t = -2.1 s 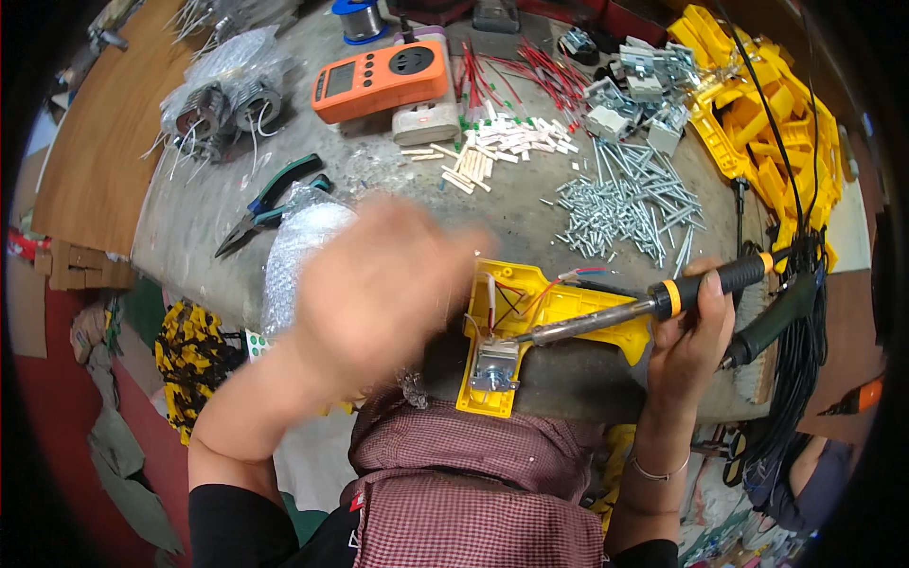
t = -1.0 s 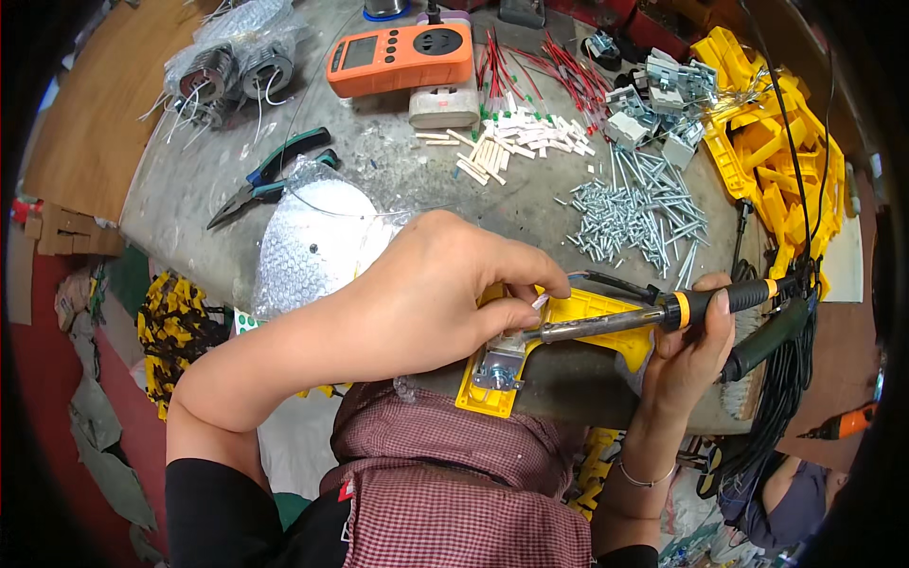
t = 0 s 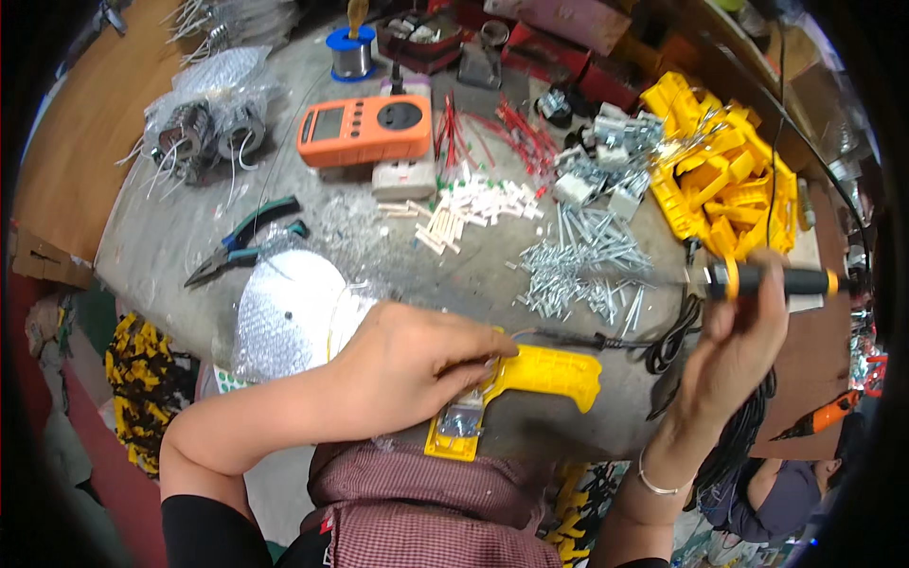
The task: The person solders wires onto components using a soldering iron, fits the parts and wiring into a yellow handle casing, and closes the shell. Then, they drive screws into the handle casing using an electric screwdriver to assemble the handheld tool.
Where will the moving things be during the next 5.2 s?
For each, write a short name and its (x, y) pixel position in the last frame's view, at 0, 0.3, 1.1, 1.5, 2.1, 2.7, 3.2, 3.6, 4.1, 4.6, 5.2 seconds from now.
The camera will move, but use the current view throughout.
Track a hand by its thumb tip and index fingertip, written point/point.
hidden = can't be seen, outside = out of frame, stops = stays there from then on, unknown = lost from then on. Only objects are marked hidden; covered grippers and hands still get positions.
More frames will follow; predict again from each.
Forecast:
black and orange soldering iron: (714, 280) (557, 46) hidden hidden hidden hidden hidden hidden hidden hidden hidden
yellow-handled tool with bubble-wrapped heating plate: (469, 398) (467, 397) (470, 379) (469, 373) (467, 372) (467, 353) (469, 354) (474, 354) (475, 350) (435, 352) (443, 358)
black power cord with plug: (670, 341) (670, 341) (670, 341) (670, 341) (670, 341) (670, 341) (670, 341) (670, 341) (670, 341) (670, 341) (691, 322)
left hand: (478, 374)/(506, 349) (484, 382)/(510, 354) (483, 372)/(510, 344) (475, 371)/(501, 342) (473, 366)/(493, 352) (464, 369)/(476, 341) (429, 370)/(445, 369) (435, 387)/(444, 379) (441, 369)/(450, 364) (428, 469)/(450, 411) (452, 464)/(465, 409)
right hand: (775, 263)/(761, 241) (545, 48)/(549, 33) (458, 446)/(494, 393) (449, 441)/(483, 398) (451, 441)/(482, 401) (448, 442)/(484, 413) (448, 443)/(478, 411) (450, 444)/(478, 414) (448, 443)/(478, 415) (445, 447)/(470, 403) (614, 358)/(615, 334)

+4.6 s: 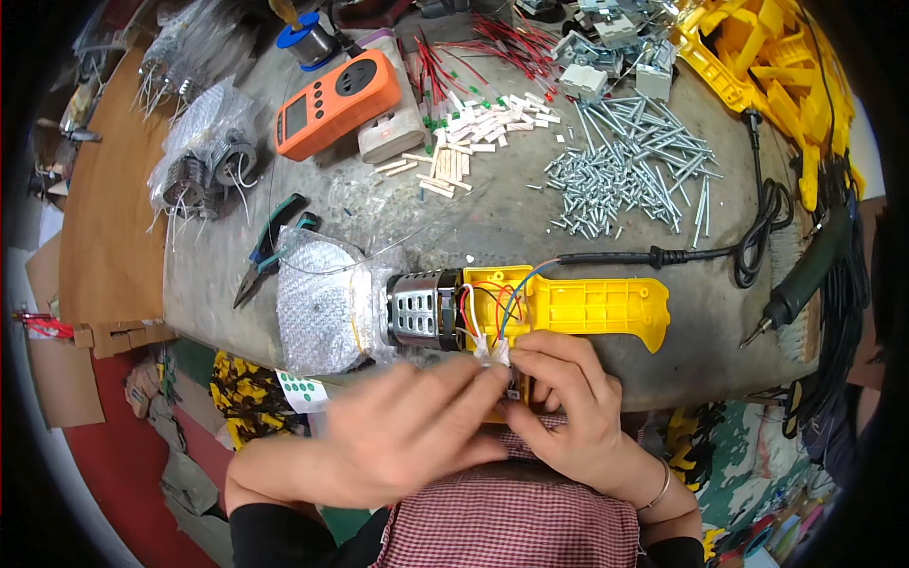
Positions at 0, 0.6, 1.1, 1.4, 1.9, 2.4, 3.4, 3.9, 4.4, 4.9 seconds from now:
yellow-handled tool with bubble-wrapped heating plate: (466, 308) (479, 312) (465, 313) (456, 321) (486, 310) (512, 320) (473, 323) (471, 321) (487, 305) (475, 315)
black power cord with plug: (758, 230) (771, 217) (762, 251) (750, 271) (800, 216) outside (591, 218) (587, 227) (839, 202) (788, 282)
metal and ceramic thermostat: (506, 378) (502, 387) (499, 393) (493, 394) hidden hidden (503, 378) (501, 376) (513, 361) (502, 370)
left hand: (481, 436)/(486, 374) (513, 427)/(512, 366) (503, 433)/(498, 370) (502, 432)/(492, 373) (508, 406)/(523, 379) (528, 436)/(534, 417) (501, 404)/(483, 402) (503, 394)/(481, 406) (497, 418)/(512, 394) (489, 402)/(491, 421)
right hand: (504, 408)/(519, 358) (690, 273)/(684, 245) (683, 343)/(680, 318) (737, 279)/(746, 258) (800, 81)/(795, 60) (397, 49)/(394, 34) (525, 15)/(560, 23) outside outside (704, 380)/(695, 339)

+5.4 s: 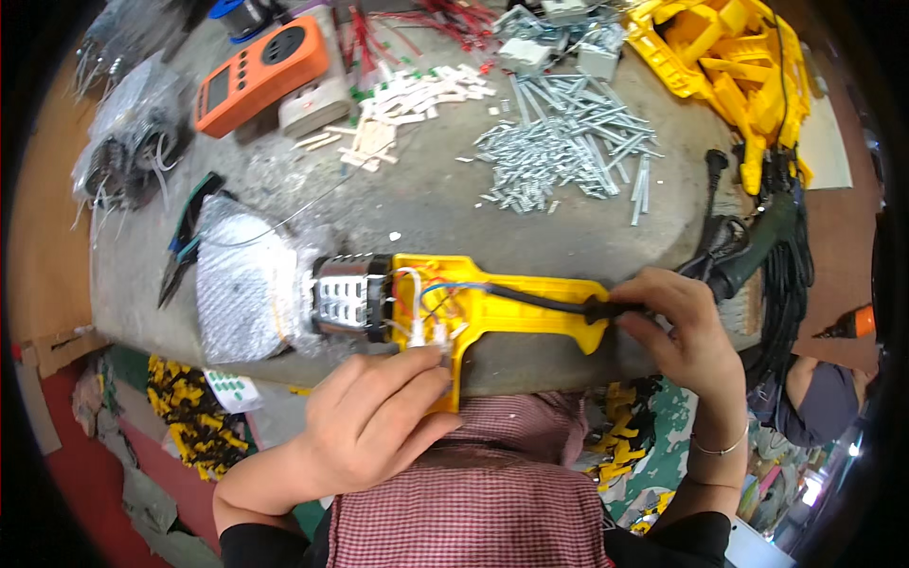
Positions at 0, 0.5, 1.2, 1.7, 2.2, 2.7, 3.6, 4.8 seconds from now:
yellow handle cover shell: hidden hidden hidden hidden hidden hidden (684, 58) (741, 300)
left hand: (449, 417)/(438, 381) (460, 401)/(435, 343) (445, 400)/(440, 345) (452, 400)/(443, 358) (464, 410)/(442, 347) (464, 394)/(451, 329) (454, 402)/(486, 294) (457, 378)/(489, 294)
right hand: (626, 324)/(621, 297) (628, 314)/(620, 288) (486, 324)/(467, 300) (471, 304)/(454, 275) (466, 318)/(445, 293) (471, 324)/(459, 298) (718, 110)/(718, 80) (655, 258)/(649, 248)

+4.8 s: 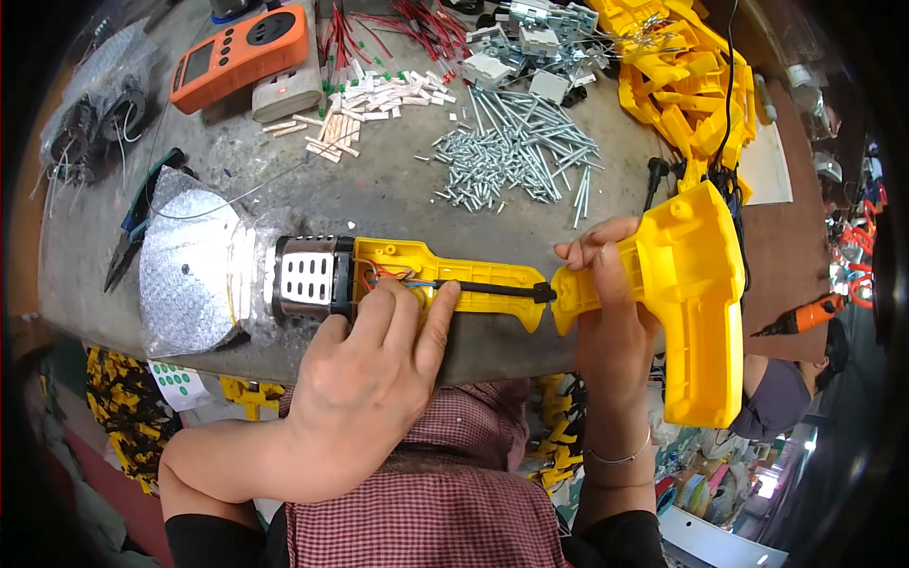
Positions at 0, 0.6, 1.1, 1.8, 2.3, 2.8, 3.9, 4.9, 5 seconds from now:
yellow-handled tool with bubble-wrapped heating plate: (352, 277) (368, 273) (369, 281) (327, 277) (337, 262) (394, 266) (343, 282) (370, 283) (369, 286)
yellow handle cover shell: (679, 284) (482, 287) (419, 305) (395, 306) (395, 299) (433, 304) (411, 299) (433, 302) (432, 299)
short silver screw: hidden hidden hidden hidden hidden hidden hidden (404, 230) (397, 255)
left hand: (408, 368)/(441, 283) (393, 417)/(384, 336) (391, 409)/(360, 342) (399, 400)/(418, 323) (399, 418)/(389, 314) (405, 424)/(370, 353) (403, 398)/(417, 349) (405, 390)/(433, 350) (401, 391)/(443, 353)
right hand: (597, 249)/(592, 242) (484, 298)/(491, 229) (479, 305)/(465, 244) (457, 312)/(446, 247) (453, 314)/(437, 253) (491, 306)/(477, 252) (504, 217)/(494, 174) (416, 261)/(401, 254) (414, 253)/(401, 243)

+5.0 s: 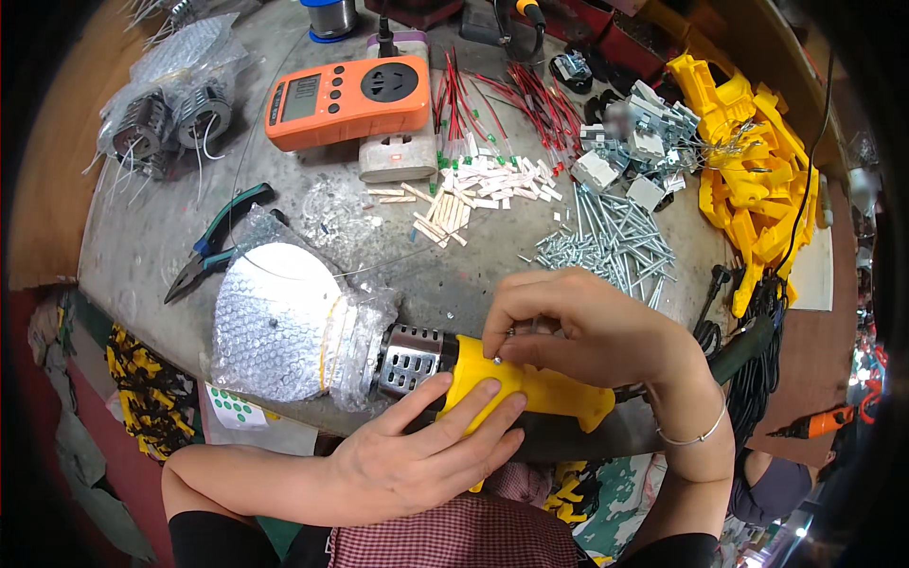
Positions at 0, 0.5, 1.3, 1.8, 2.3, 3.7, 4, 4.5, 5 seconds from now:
yellow-handled tool with bubble-wrapped heating plate: (453, 364) (436, 363) (429, 360) (435, 352) (451, 344) (457, 351) (443, 353) (449, 350) (437, 358)
yellow handle cover shell: (508, 388) (496, 382) (488, 379) (497, 373) (507, 365) (515, 373) (510, 372) stops
short silver screw: hidden hidden (588, 415) (603, 399) stops
left hand: (463, 461)/(508, 436) (455, 455)/(499, 438) (449, 456)/(493, 432) (463, 460)/(501, 425) (464, 457)/(517, 415) (452, 436)/(532, 414) (425, 442)/(516, 396) (444, 472)/(509, 402) (494, 408)/(527, 388)
right hand: (509, 355)/(499, 343) (608, 389)/(611, 379) (592, 419)/(602, 411) (631, 320)/(626, 304) (638, 308)/(636, 297) (465, 501)/(472, 492) (432, 487)/(434, 476) (508, 454)/(508, 452) (640, 304)/(649, 297)

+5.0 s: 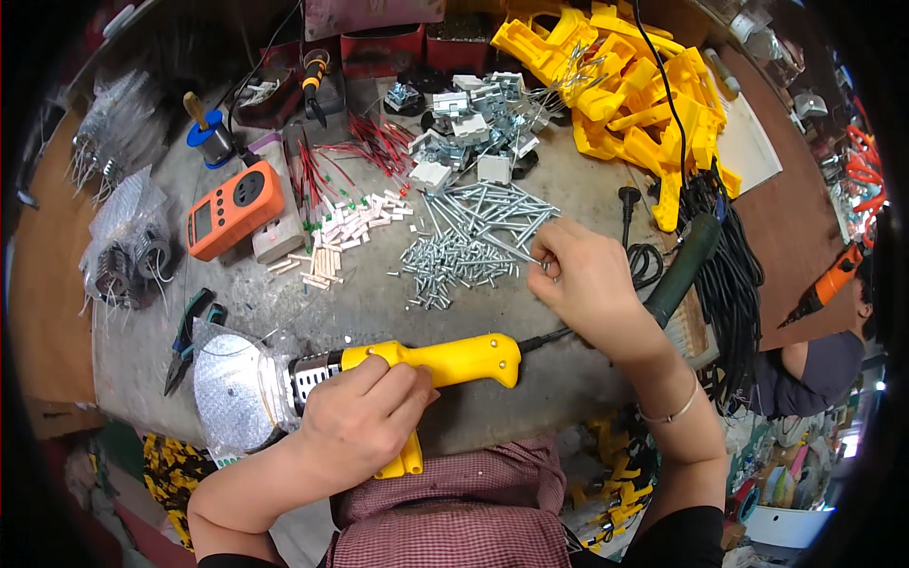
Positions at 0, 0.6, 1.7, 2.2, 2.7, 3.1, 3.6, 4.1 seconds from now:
yellow-handled tool with bubble-wrapped heating plate: (342, 373) (341, 371) (334, 379) (361, 371) (345, 376) (346, 372) (355, 382) (371, 387)
yellow handle cover shell: (409, 369) (410, 365) (421, 373) (433, 373) (419, 377) (410, 374) stops
dark green electric screwdriver: (682, 273) (682, 273) (682, 273) (682, 273) (679, 275) (695, 323) (658, 368) (588, 322)
long silver screw: (523, 256) (487, 259) (431, 405) hidden hidden hidden hidden hidden
left hand: (415, 406)/(426, 378) (411, 395)/(420, 370) (404, 343)/(419, 331) (441, 364)/(466, 323) (401, 348)/(423, 328) (467, 388)/(479, 338) (475, 388)/(481, 349) (485, 385)/(488, 361)
right hand: (539, 267)/(545, 257) (505, 261)/(505, 249) (463, 430)/(463, 415) (446, 408)/(445, 393) (656, 289)/(700, 260) (737, 331)/(715, 231) (693, 440)/(672, 315) (679, 452)/(623, 315)

